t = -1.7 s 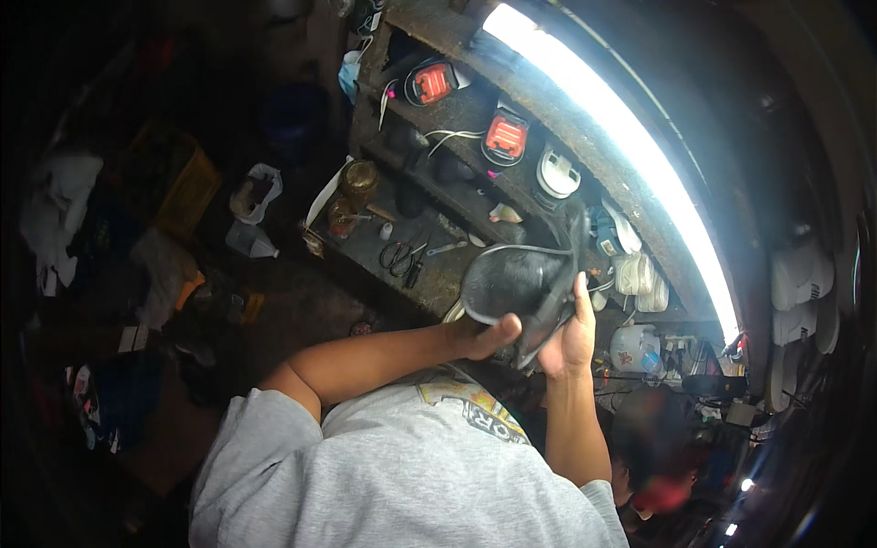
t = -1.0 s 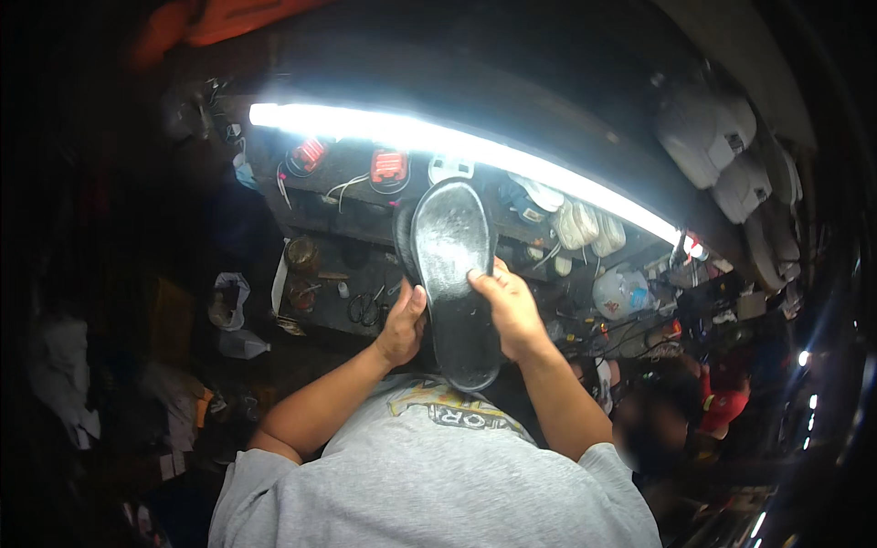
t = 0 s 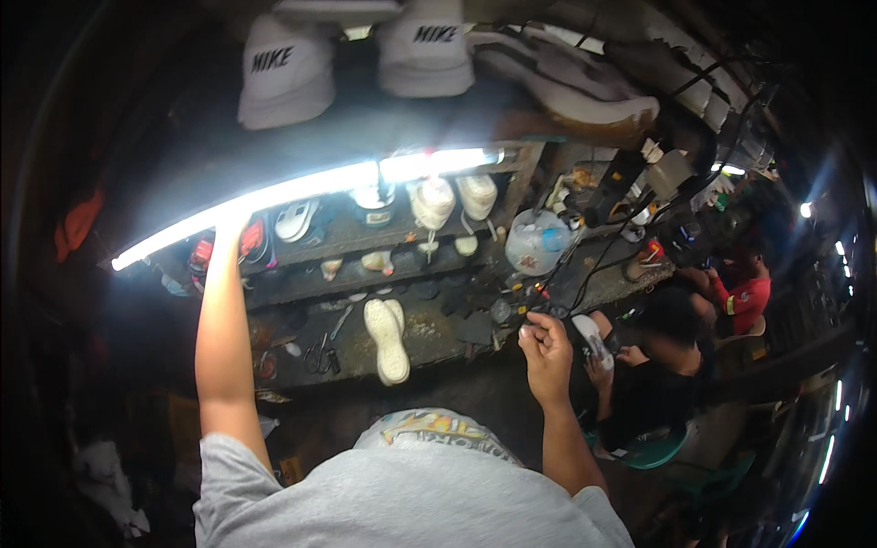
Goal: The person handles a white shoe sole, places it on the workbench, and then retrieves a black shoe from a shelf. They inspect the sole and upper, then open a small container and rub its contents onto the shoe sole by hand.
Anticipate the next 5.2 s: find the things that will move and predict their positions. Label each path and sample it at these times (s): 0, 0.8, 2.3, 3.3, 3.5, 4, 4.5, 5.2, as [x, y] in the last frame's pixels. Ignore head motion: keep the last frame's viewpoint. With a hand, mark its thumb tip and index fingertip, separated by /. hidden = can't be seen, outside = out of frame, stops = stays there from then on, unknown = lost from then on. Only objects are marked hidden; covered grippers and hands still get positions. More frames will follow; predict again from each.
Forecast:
white wavy soles with black and tan trim: [569, 79] [615, 25] [526, 195] [480, 154] stops
cream shoe sole: [386, 342] [386, 342] [386, 342] [390, 339] [399, 348] [417, 368] [429, 387] [449, 368]
cream shoe sole: [397, 318] [397, 318] [397, 318] [396, 317] [403, 361] [403, 389] [396, 397] [420, 373]
left hand: [256, 176]/[256, 179] [321, 351]/[316, 344] [358, 391]/[351, 377] [300, 461]/[293, 454] [333, 455]/[325, 447] [421, 417]/[411, 385] [445, 407]/[424, 375] [74, 223]/[58, 211]
right hand: [521, 331]/[528, 313] [634, 66]/[650, 34] [535, 236]/[578, 201] [400, 359]/[414, 361] [421, 361]/[427, 357] [472, 381]/[451, 378] [488, 371]/[458, 376] [513, 376]/[482, 362]

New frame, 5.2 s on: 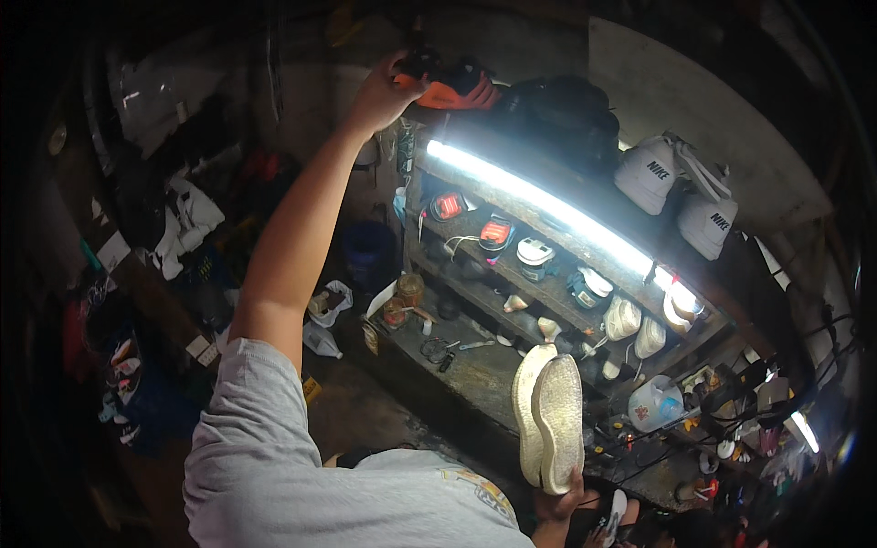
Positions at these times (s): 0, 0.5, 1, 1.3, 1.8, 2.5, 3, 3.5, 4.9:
cream shoe sole: [559, 422] [523, 401] [525, 403] [523, 420] [527, 438] [523, 446] [565, 445] [615, 458] [724, 234]
cream shoe sole: [529, 414] [495, 391] [505, 403] [548, 413] [546, 431] [542, 434] [584, 440] hidden [748, 286]
orange and black shoe upper: [449, 85] [421, 66] [455, 303] [497, 389] [520, 423] [529, 426] [570, 442] [597, 425] [456, 88]
left hand: [428, 89]/[412, 65] [398, 99]/[371, 66] [392, 342]/[388, 327] [454, 417]/[459, 401] [480, 455]/[489, 437] [489, 459]/[499, 441] [521, 477]/[533, 460] [515, 471]/[522, 432] [434, 69]/[425, 52]
right hand: [578, 469]/[564, 446] [534, 454]/[526, 433] [512, 453]/[513, 445] [507, 454]/[509, 449] [506, 459]/[507, 456] [505, 459]/[508, 458] [544, 480]/[546, 476] [605, 505]/[611, 490] [695, 429]/[713, 414]

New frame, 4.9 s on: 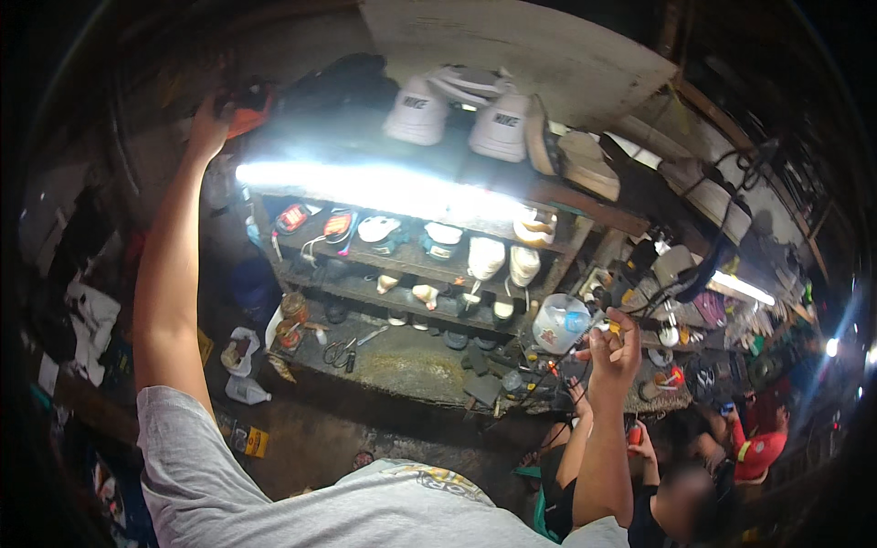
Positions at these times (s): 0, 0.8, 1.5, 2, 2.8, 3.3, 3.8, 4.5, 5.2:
cream shoe sole: [540, 134] [601, 128] [598, 152] [598, 152] hidden hidden hidden hidden hidden
left hand: [232, 101]/[224, 89] [268, 434]/[264, 430] [359, 454]/[356, 448] [355, 477]/[351, 483] [305, 504]/[303, 503] [324, 511]/[325, 518] [311, 480]/[311, 485] [315, 451]/[308, 437] [276, 410]/[272, 407]
right hand: [592, 332]/[608, 311] [638, 109]/[630, 108] [543, 348]/[544, 341] [438, 490]/[444, 496] [394, 496]/[398, 500] [417, 508]/[415, 510] [406, 527]/[390, 528] [399, 513]/[399, 514] [375, 447]/[377, 440]

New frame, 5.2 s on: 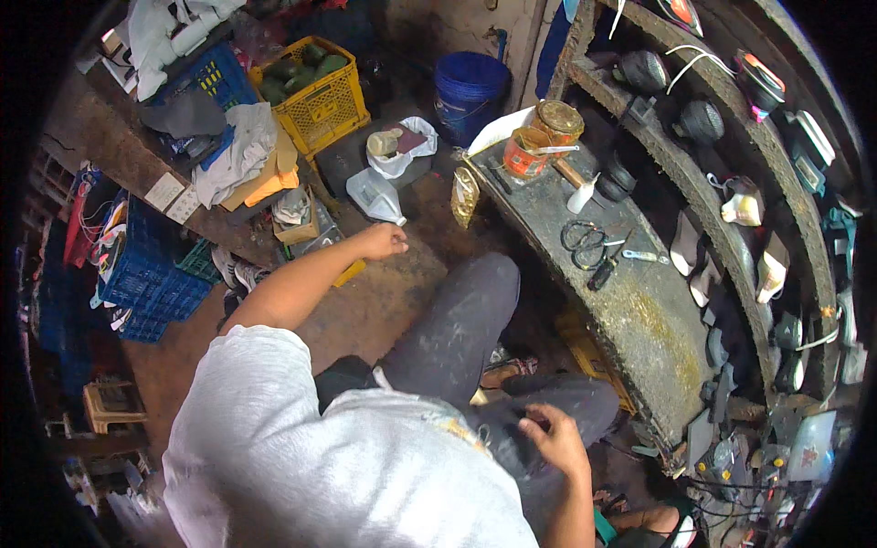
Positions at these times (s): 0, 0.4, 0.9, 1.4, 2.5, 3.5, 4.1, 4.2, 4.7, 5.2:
small clear plastic container: [384, 144] [384, 144] [384, 144] [384, 142] [515, 265] [461, 427] [462, 419] [464, 420] [465, 431] [465, 449]
left hand: [404, 250]/[400, 240] [369, 261]/[364, 254] [377, 179]/[377, 184] [388, 156]/[365, 134] [464, 229]/[503, 239] [460, 424]/[489, 397] [477, 398]/[483, 386] [472, 390]/[482, 383] [488, 402]/[495, 394] [490, 436]/[495, 430]
right hand: [526, 421]/[533, 409] [573, 358]/[576, 352] [643, 305]/[638, 310] [648, 318]/[645, 327] [504, 321]/[522, 297] [479, 406]/[473, 402] [490, 393]/[481, 393] [500, 390]/[488, 390] [483, 405]/[479, 400] [479, 438]/[464, 447]

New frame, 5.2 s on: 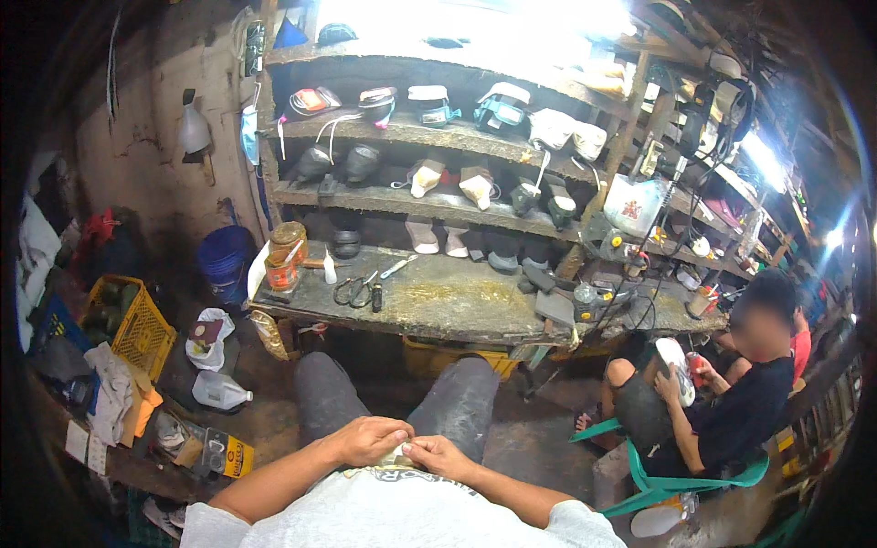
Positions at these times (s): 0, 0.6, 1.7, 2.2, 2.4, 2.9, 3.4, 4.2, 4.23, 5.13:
small clear plastic container: [393, 453] [372, 436] [372, 425] [390, 432] [372, 426] [341, 476] [348, 489] [386, 485] [390, 484] [348, 479]
whitish dried glue film: hidden hidden hidden hidden hidden hidden hidden [396, 467] [402, 469] [354, 475]
left hand: [404, 437]/[409, 436] [375, 434]/[379, 411] [366, 407]/[358, 410] [401, 406]/[410, 411] [383, 395]/[397, 395] [353, 444]/[368, 407] [359, 468]/[383, 441] [392, 478]/[350, 472] [396, 478]/[351, 471] [347, 514]/[390, 435]
right hand: [403, 447]/[405, 465] [373, 432]/[386, 447] [377, 433]/[383, 430] [395, 422]/[398, 420] [381, 412]/[386, 407] [350, 477]/[343, 454] [370, 494]/[365, 491] [407, 489]/[424, 487] [416, 490]/[435, 487] [342, 478]/[346, 474]

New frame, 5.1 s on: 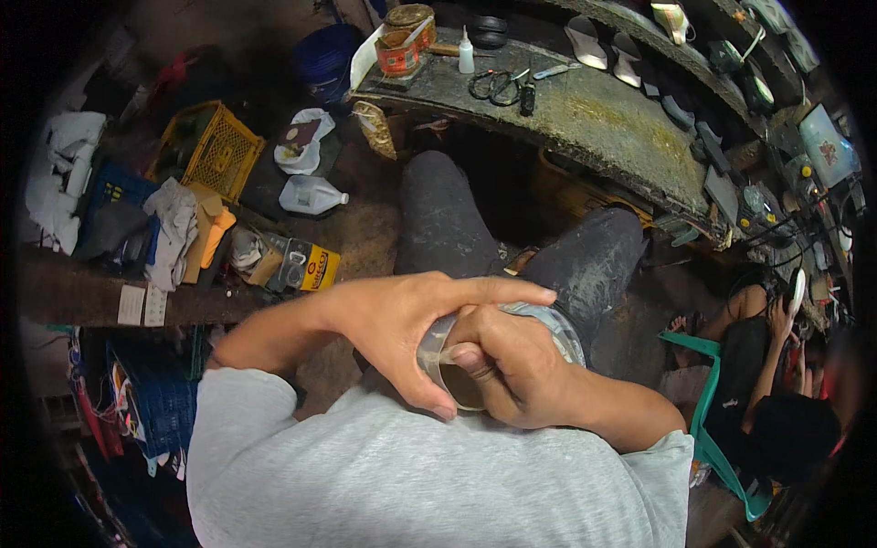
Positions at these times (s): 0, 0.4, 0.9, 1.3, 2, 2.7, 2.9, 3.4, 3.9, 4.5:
small clear plastic container: [456, 362] [461, 356] [485, 367] [493, 367] [472, 229] [498, 204] [502, 205] [544, 238] [496, 395] [493, 357]
whitish dried glue film: [467, 359] [510, 380] [543, 339] [564, 396] [531, 255] [516, 208] hidden hidden hidden [499, 372]
left hand: [440, 415]/[533, 303] [447, 408]/[534, 330] [460, 418]/[563, 268] [470, 413]/[570, 280] [470, 251]/[493, 162] [481, 174]/[498, 181] [486, 180]/[496, 185] [552, 210]/[550, 208] [483, 469]/[557, 278] [482, 409]/[564, 283]
right hand: [448, 360]/[455, 354] [572, 407]/[565, 404] [576, 311]/[541, 334] [651, 375]/[638, 416] [474, 225]/[488, 210] [508, 206]/[517, 202] [495, 204]/[498, 199] [533, 222]/[523, 218] [446, 424]/[399, 366] [510, 393]/[536, 396]

